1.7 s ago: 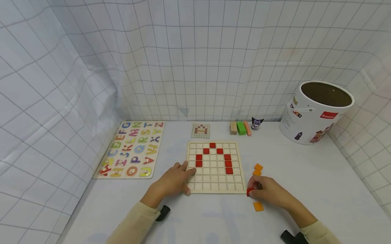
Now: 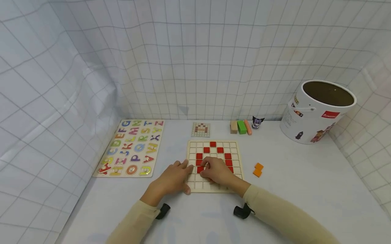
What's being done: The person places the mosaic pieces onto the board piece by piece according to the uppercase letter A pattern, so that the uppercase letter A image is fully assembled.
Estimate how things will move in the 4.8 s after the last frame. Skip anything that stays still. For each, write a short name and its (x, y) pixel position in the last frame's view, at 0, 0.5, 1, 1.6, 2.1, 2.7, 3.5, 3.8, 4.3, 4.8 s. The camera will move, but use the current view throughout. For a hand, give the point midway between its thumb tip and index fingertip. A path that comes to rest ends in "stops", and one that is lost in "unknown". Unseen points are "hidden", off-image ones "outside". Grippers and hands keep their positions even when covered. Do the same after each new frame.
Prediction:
orange square mosaic tile: (259, 166) (259, 166) (259, 166) (259, 166) (260, 167) (262, 161) (231, 160) (222, 162) stops
right hand: (194, 170) (194, 170) (208, 170) (259, 164) (253, 166) (257, 161) (225, 160) (216, 162) (216, 163) (244, 162)

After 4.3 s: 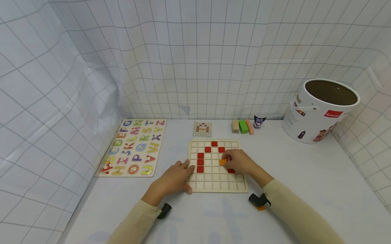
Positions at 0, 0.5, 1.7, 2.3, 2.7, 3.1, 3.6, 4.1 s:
orange square mosaic tile: (259, 173) (259, 173) (261, 173) (247, 160) (225, 158) (216, 162) stops
right hand: (217, 163) (245, 162) (252, 173) (239, 160) (219, 159) (209, 162) (211, 163) (250, 190)

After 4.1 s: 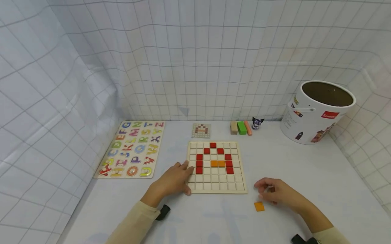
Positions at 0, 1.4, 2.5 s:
orange square mosaic tile: (259, 206) (237, 171) (206, 163)
right hand: (249, 191) (229, 172) (201, 164)

